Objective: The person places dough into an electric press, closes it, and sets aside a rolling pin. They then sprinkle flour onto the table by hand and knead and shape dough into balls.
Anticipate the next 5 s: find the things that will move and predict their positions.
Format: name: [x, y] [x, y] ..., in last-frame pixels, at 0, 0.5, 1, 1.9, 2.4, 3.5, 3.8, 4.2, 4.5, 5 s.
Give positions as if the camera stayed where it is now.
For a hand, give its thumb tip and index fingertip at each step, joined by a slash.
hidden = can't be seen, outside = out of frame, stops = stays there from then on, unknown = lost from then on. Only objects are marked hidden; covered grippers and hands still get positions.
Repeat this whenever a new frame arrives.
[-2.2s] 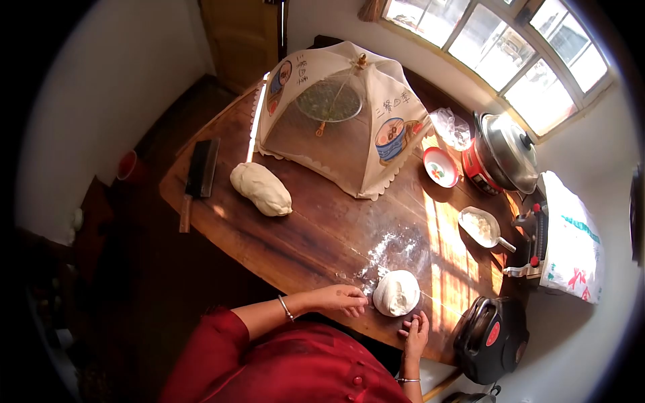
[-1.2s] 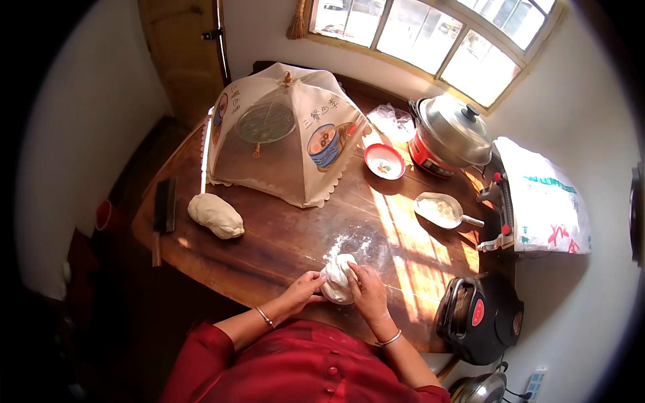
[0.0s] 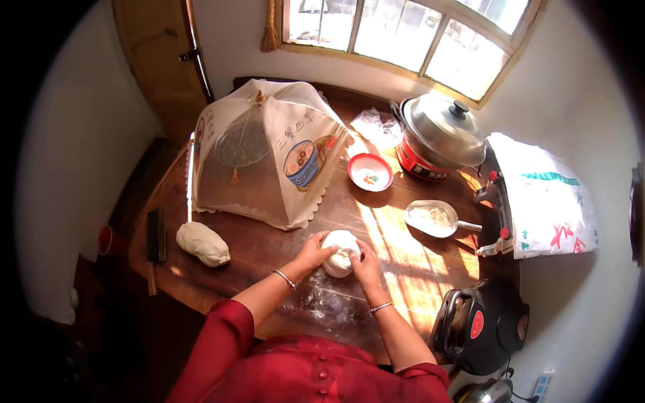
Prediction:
round flour-dusted white dough: [340, 253] [320, 301] [322, 301] [368, 267] [368, 255] [340, 306] [336, 308] [340, 305] stops
left hand: [337, 248]/[330, 234] [310, 303]/[306, 284] [311, 288]/[311, 287] [350, 253]/[345, 247] [359, 238]/[361, 233] [324, 297]/[327, 288] [322, 291]/[319, 281] [286, 300]/[289, 294] [280, 299]/[285, 294] [322, 294]/[324, 287]
right hand: [351, 254]/[357, 241] [340, 310]/[340, 294] [330, 322]/[331, 302] [382, 265]/[379, 263] [384, 251]/[380, 246] [354, 302]/[358, 287] [336, 297]/[346, 278] [318, 305]/[327, 280] [320, 298]/[327, 274] [362, 300]/[369, 290]

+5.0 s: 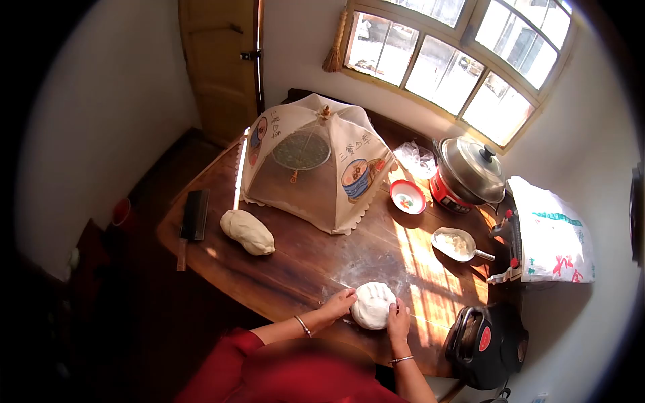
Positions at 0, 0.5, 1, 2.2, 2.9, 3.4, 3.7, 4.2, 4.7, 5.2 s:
cream-colored lump of dough: [247, 232] [247, 232] [247, 232] [247, 230] [257, 245] [248, 265] [249, 263] [259, 259] [253, 261] [283, 272]
left hand: [357, 295]/[357, 291] [373, 325]/[375, 327] [368, 295]/[365, 288] [243, 225]/[229, 209] [252, 249]/[255, 238] [232, 265]/[224, 249] [240, 256]/[233, 243] [241, 243]/[241, 241] [252, 277]/[242, 244] [267, 256]/[266, 250]
right hand: [390, 305]/[397, 298] [380, 267]/[383, 257] [394, 282]/[397, 275] [253, 254]/[253, 222] [269, 261]/[261, 243] [269, 291]/[258, 262] [259, 282]/[251, 257] [264, 250]/[269, 250] [271, 283]/[261, 257] [300, 261]/[304, 263]

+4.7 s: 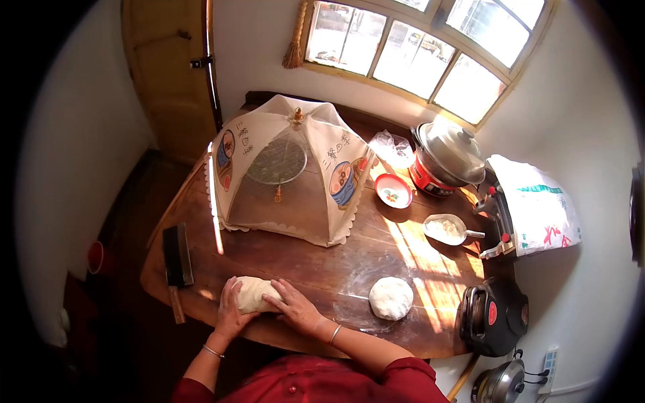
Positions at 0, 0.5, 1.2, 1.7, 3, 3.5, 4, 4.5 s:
cream-colored lump of dough: [255, 295] [289, 299] [297, 297] [304, 302] [298, 299] stops
left hand: [259, 313]/[240, 282] [272, 290]/[266, 281] [277, 287]/[278, 276] [290, 301]/[291, 294] [242, 349]/[240, 340] [253, 346]/[254, 337] [256, 338]/[260, 330] [245, 333]/[251, 325]
right hand: [281, 314]/[266, 292] [307, 286]/[307, 284] [315, 290]/[316, 279] [340, 296]/[338, 280] [441, 233]/[439, 231] [440, 232]/[440, 231] [402, 259]/[400, 257] [390, 258]/[385, 253]

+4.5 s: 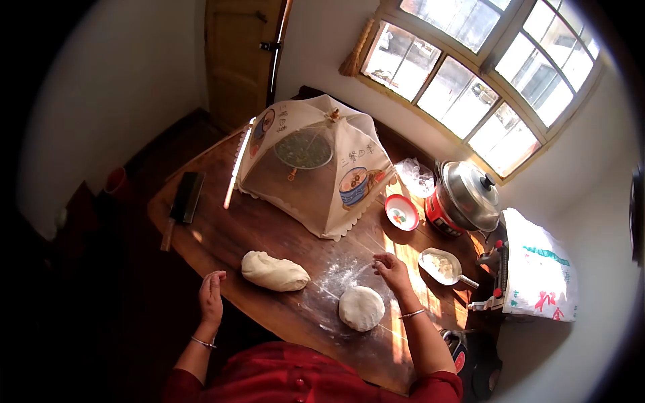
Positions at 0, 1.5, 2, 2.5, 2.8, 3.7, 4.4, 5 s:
cream-colored lump of dough: [274, 272] [286, 278] [306, 293] [306, 288] [307, 293] [351, 272] [338, 276] [340, 270]
left hand: [214, 276]/[222, 274] [281, 270]/[283, 256] [307, 300]/[320, 268] [305, 295]/[303, 261] [306, 301]/[299, 278] [355, 267]/[342, 254] [331, 261]/[333, 261] [319, 254]/[315, 256]
right hand: [373, 267]/[371, 261] [303, 290]/[306, 271] [314, 293]/[318, 276] [315, 298]/[324, 287] [318, 305]/[325, 300] [367, 271]/[372, 273] [339, 257]/[341, 248] [329, 261]/[332, 250]

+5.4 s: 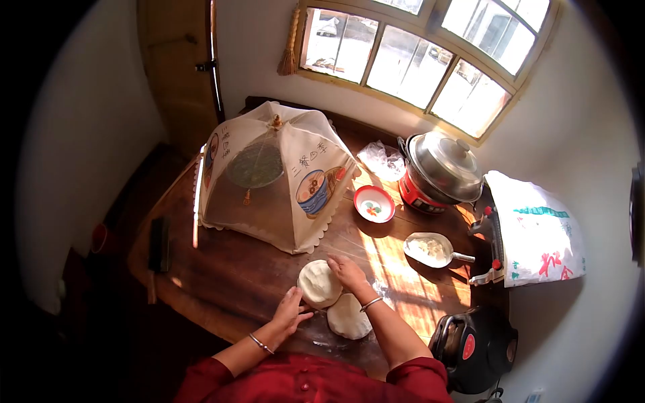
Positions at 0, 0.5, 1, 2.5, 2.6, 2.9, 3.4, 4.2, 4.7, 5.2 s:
round flour-dusted white dough: [349, 316] [349, 316] [349, 316] [327, 331] stops
cream-colored lump of dough: [319, 283] [346, 261] [353, 270] [352, 266] [352, 266] [351, 266] [362, 271] [344, 279] [338, 281] [353, 285]
left hand: [299, 288]/[299, 287] [322, 248]/[330, 252] [332, 265]/[332, 268] [307, 319]/[307, 327] [301, 319]/[302, 327] [312, 283]/[311, 282] [365, 259]/[353, 257] [318, 279]/[313, 272] [327, 296]/[321, 266] [345, 298]/[341, 269]
right hand: [330, 257]/[329, 250] [356, 240]/[353, 248] [368, 260]/[367, 255] [323, 314]/[319, 304] [317, 315]/[312, 305] [373, 262]/[375, 252] [371, 258]/[364, 255] [357, 264]/[356, 255] [334, 285]/[338, 268] [355, 287]/[360, 272]

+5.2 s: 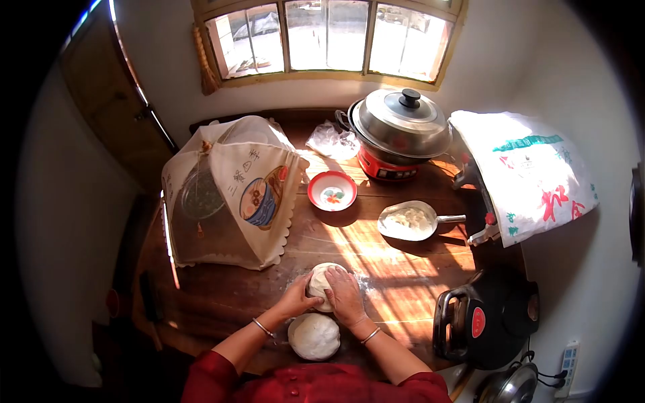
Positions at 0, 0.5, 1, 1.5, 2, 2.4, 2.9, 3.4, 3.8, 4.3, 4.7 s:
cream-colored lump of dough: [326, 286] [355, 279] [327, 267] stops
left hand: [322, 302]/[311, 272] [345, 282]/[337, 261] [315, 273]/[310, 257] [278, 312]/[279, 307] [268, 327]/[266, 313] [298, 342]/[296, 328] [293, 322]/[294, 311] [250, 352]/[250, 346] [249, 360]/[250, 354] [262, 354]/[261, 347] [294, 337]/[289, 325]
right hand: [325, 290]/[327, 272] [360, 271]/[362, 259] [323, 255]/[323, 245] [357, 306]/[359, 292] [334, 324]/[328, 307] [322, 334]/[327, 321] [387, 288]/[389, 284] [411, 222]/[410, 212] [404, 220]/[402, 213] [413, 214]/[413, 213] [398, 250]/[400, 248]

